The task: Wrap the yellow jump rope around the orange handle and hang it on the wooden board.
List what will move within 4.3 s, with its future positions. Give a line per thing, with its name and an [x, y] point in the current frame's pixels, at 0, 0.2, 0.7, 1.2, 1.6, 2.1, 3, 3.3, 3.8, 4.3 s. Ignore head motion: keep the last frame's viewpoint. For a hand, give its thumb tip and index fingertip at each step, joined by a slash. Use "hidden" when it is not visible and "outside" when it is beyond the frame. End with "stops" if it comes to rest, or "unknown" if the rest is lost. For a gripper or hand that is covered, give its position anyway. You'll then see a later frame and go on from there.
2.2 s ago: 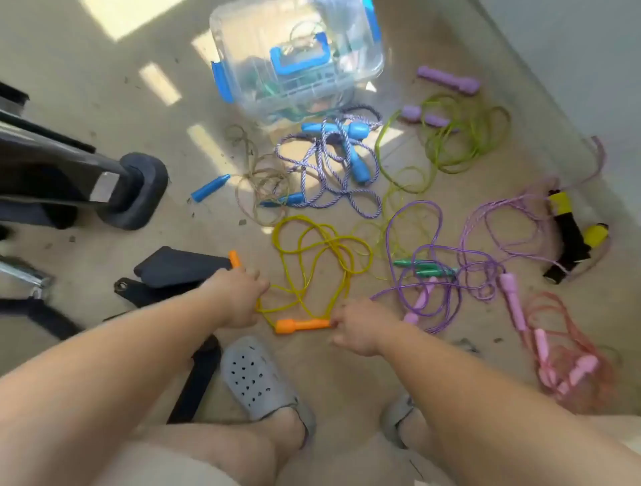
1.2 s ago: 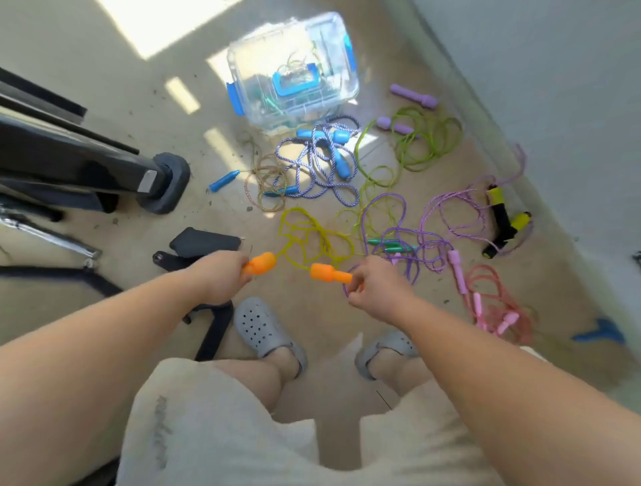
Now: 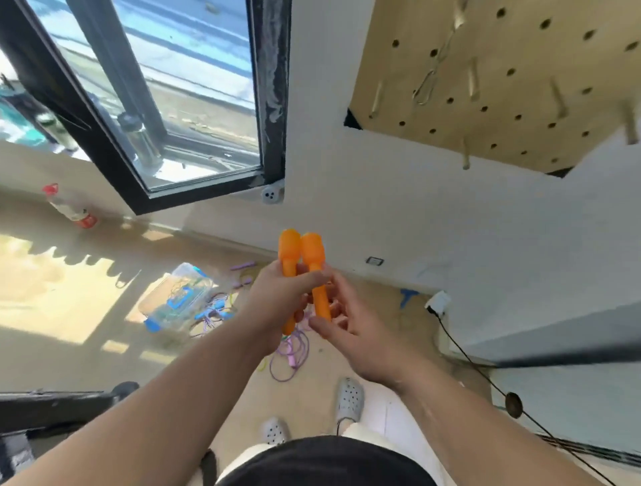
yellow jump rope with orange handles: [302, 266] [345, 279] [480, 314] [522, 303] [507, 288] [479, 288] [491, 297] [501, 322] [502, 337] [508, 334]
left hand: [328, 274]/[321, 274] [376, 298]/[370, 299] [483, 350]/[483, 327] [548, 349]/[536, 329] [607, 311]/[580, 284] [548, 271]/[542, 291] [567, 306]/[530, 287] [553, 390]/[535, 293] [503, 348]/[507, 320] [506, 344]/[511, 327]
right hand: [308, 315]/[310, 267] [356, 345]/[365, 283] [523, 312]/[524, 322] [628, 323]/[592, 339] [571, 350]/[566, 393] [533, 348]/[511, 379] [550, 323]/[526, 322] [535, 330]/[530, 339] [543, 335]/[540, 331] [548, 334]/[541, 300]

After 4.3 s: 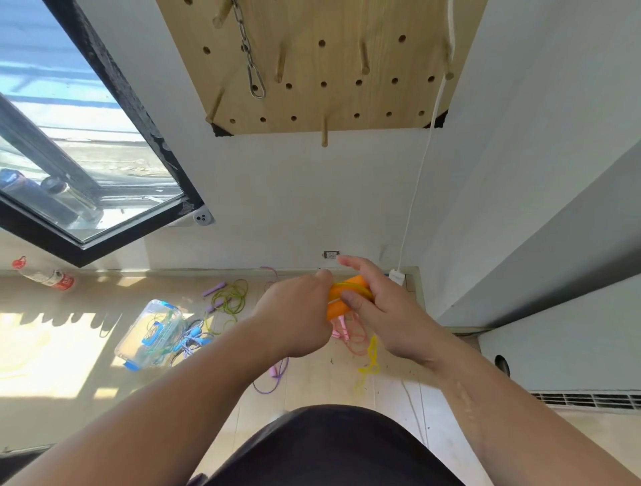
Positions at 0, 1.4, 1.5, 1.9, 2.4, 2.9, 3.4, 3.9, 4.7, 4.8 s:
yellow jump rope with orange handles: [339, 299] [350, 342] [346, 334] [332, 299] [329, 266] [342, 278] [339, 297] [334, 253] [337, 288] [343, 281]
left hand: [321, 309]/[324, 291] [320, 356]/[320, 342] [312, 341]/[312, 334] [303, 309]/[309, 303] [307, 279]/[309, 270] [331, 310]/[328, 295] [309, 304]/[313, 302] [319, 275]/[317, 272] [347, 319]/[358, 311] [355, 314]/[360, 301]
right hand: [340, 290]/[335, 258] [355, 311]/[350, 316] [353, 299]/[359, 304] [349, 269]/[356, 278] [358, 263]/[353, 274] [368, 291]/[367, 300] [353, 262]/[360, 269] [347, 276]/[339, 262] [353, 258]/[349, 268] [350, 259]/[355, 272]

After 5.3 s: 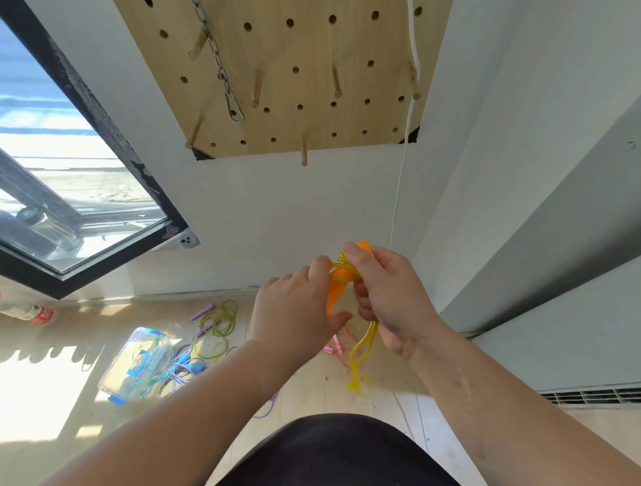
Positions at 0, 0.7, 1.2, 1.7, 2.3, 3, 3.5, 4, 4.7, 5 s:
yellow jump rope with orange handles: [340, 281] [338, 270] [347, 260] [352, 269] [356, 243] [360, 229] [355, 249] [343, 273] [349, 237] [350, 258]
left hand: [345, 323]/[323, 282] [348, 310]/[339, 288] [369, 294]/[346, 266] [355, 263]/[359, 276] [376, 282]/[344, 243] [348, 258]/[359, 243] [347, 294]/[359, 270] [345, 308]/[379, 299] [346, 294]/[340, 252] [342, 306]/[367, 282]
right hand: [347, 242]/[360, 271] [357, 257]/[371, 214] [360, 248]/[357, 252] [376, 238]/[360, 230] [376, 216]/[375, 251] [375, 220]/[360, 219] [371, 237]/[360, 223] [354, 258]/[358, 250] [365, 237]/[359, 230] [373, 238]/[363, 230]

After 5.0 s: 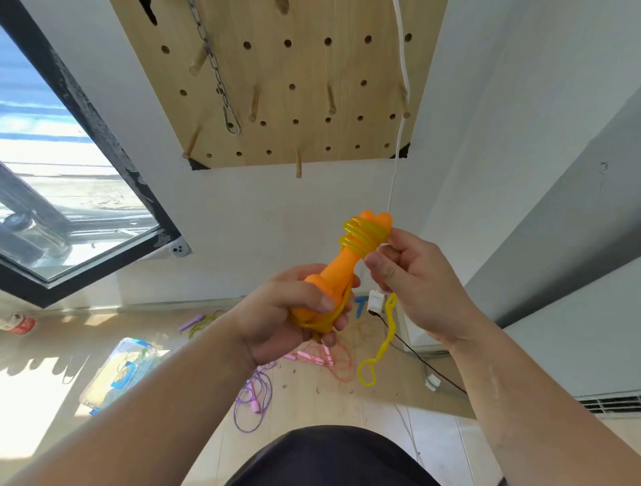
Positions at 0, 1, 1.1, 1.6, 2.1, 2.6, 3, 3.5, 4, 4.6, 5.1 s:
yellow jump rope with orange handles: [344, 268] [337, 240] [338, 244] [338, 240] [340, 234] [358, 244] [356, 228] [350, 242] [355, 228] [356, 231] [349, 250]
left hand: [336, 313]/[359, 290] [342, 293]/[332, 262] [336, 300]/[336, 277] [315, 237]/[327, 249] [344, 246]/[332, 246] [346, 252]/[346, 248] [362, 271]/[340, 232] [320, 235]/[365, 269] [350, 284]/[329, 217] [344, 268]/[345, 251] [329, 248]/[335, 263]
right hand: [365, 248]/[356, 240] [358, 236]/[349, 223] [361, 235]/[352, 234] [356, 226]/[348, 234] [362, 229]/[355, 208] [369, 230]/[372, 248] [368, 220]/[363, 235] [357, 234]/[355, 233] [354, 217]/[364, 254] [372, 234]/[367, 256] [356, 234]/[366, 269]

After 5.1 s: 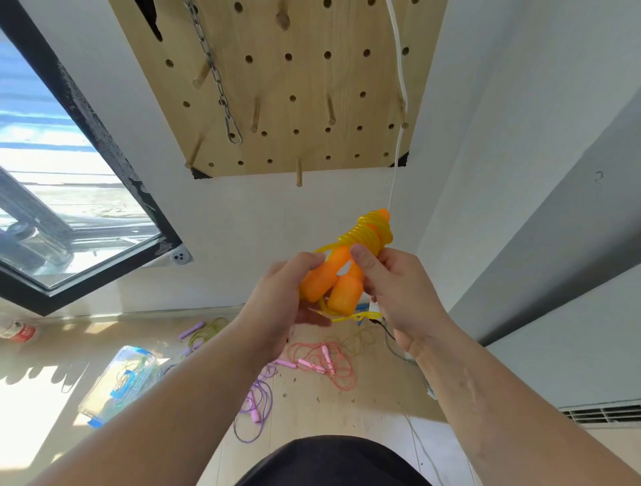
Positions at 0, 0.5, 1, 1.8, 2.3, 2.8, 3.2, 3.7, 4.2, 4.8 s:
yellow jump rope with orange handles: [349, 259] [348, 236] [348, 237] [356, 235] [346, 229] [351, 245] [365, 233] [354, 222] [358, 243] [349, 227]
left hand: [328, 257]/[335, 271] [350, 275]/[321, 232] [324, 246]/[331, 261] [355, 292]/[322, 237] [351, 283]/[332, 242] [335, 253]/[361, 286] [361, 292]/[328, 220] [363, 262]/[333, 238] [340, 243]/[372, 297] [355, 269]/[326, 231]
right hand: [355, 243]/[365, 278] [362, 238]/[360, 262] [367, 243]/[351, 240] [362, 233]/[366, 266] [369, 237]/[353, 250] [360, 243]/[359, 263] [363, 222]/[369, 263] [363, 234]/[370, 261] [360, 238]/[362, 264] [362, 239]/[347, 249]

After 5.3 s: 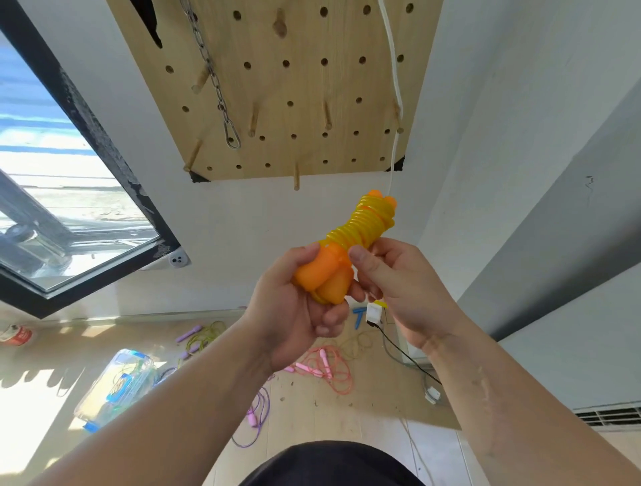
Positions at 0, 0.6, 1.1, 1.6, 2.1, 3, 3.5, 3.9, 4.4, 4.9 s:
yellow jump rope with orange handles: [347, 243] [343, 229] [352, 226] [350, 234] [321, 264] [315, 291] [312, 299] [311, 328] [312, 340] [314, 351]
left hand: [325, 247]/[358, 270] [340, 279]/[306, 238] [342, 261]/[323, 261] [362, 263]/[343, 269] [353, 284]/[326, 252] [334, 259]/[326, 277] [344, 294]/[333, 282] [338, 323]/[339, 314] [345, 333]/[351, 327] [335, 350]/[347, 332]
right hand: [350, 248]/[353, 264] [343, 234]/[348, 255] [356, 229]/[363, 268] [362, 230]/[346, 270] [343, 272]/[346, 303] [339, 275]/[346, 272] [343, 283]/[355, 266] [355, 289]/[360, 285] [356, 283]/[355, 283] [347, 295]/[354, 308]

